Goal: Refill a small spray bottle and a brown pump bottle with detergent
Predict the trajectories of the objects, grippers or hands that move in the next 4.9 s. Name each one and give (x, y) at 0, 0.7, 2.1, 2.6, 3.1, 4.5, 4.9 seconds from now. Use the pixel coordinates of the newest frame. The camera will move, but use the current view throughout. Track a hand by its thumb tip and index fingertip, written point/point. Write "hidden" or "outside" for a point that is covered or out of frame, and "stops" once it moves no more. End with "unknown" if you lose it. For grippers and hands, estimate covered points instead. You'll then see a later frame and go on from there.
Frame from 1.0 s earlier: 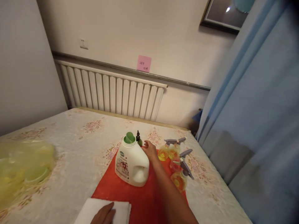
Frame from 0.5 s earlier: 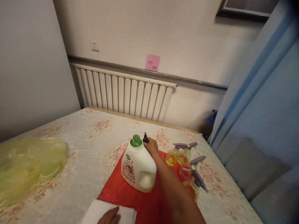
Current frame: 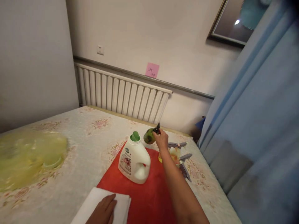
brown plastic bottle: (150, 136) (157, 212) outside outside outside outside outside
black pump head with white tube: (157, 129) (176, 208) outside outside outside outside outside
left hand: (112, 211)/(116, 202) (112, 211)/(118, 203) outside unknown
right hand: (154, 132)/(155, 131) (170, 208)/(171, 199) outside outside outside stops

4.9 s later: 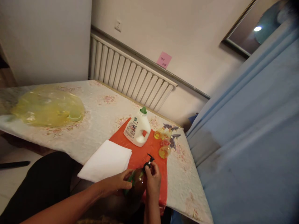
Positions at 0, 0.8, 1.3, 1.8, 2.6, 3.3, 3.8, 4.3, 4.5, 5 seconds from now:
brown plastic bottle: (135, 184) (133, 186) (132, 187) (132, 187) (132, 199) (131, 199) (129, 199) (129, 197) (129, 197) (132, 179)
black pump head with white tube: (149, 163) (145, 164) (145, 164) (143, 164) (146, 175) (146, 177) (144, 177) (144, 176) (143, 176) (155, 163)
right hand: (146, 166)/(147, 162) (144, 167)/(144, 162) (142, 167)/(144, 163) (141, 168)/(143, 162) (144, 178)/(144, 172) (144, 182)/(147, 174) (140, 181)/(143, 174) (138, 181)/(142, 176) (139, 180)/(143, 176) (152, 164)/(156, 163)

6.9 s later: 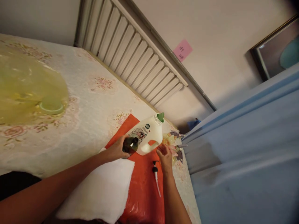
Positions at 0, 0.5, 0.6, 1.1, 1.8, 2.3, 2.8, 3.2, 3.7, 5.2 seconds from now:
white detergent jug with green spout: (146, 134) (144, 134) (146, 131) (163, 138) (172, 171) (171, 173) (170, 171) (170, 169) (170, 168) (171, 167)
right hand: (157, 149)/(160, 144) (152, 139)/(152, 136) (154, 137)/(154, 135) (174, 138)/(175, 139) (180, 160)/(179, 160) (178, 160)/(176, 161) (177, 157)/(172, 156) (178, 155)/(175, 157) (178, 154)/(176, 155) (178, 153)/(176, 152)

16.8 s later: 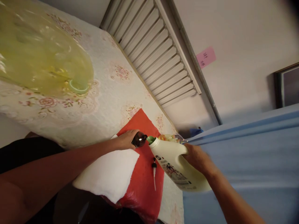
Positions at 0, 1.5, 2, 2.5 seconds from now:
brown plastic bottle: (138, 140) (134, 116) (125, 109) (126, 132)
white detergent jug with green spout: (177, 166) hidden (144, 131) (150, 133)
left hand: (137, 147)/(142, 135) (135, 123)/(132, 108) (128, 117)/(121, 101) (130, 140)/(122, 120)

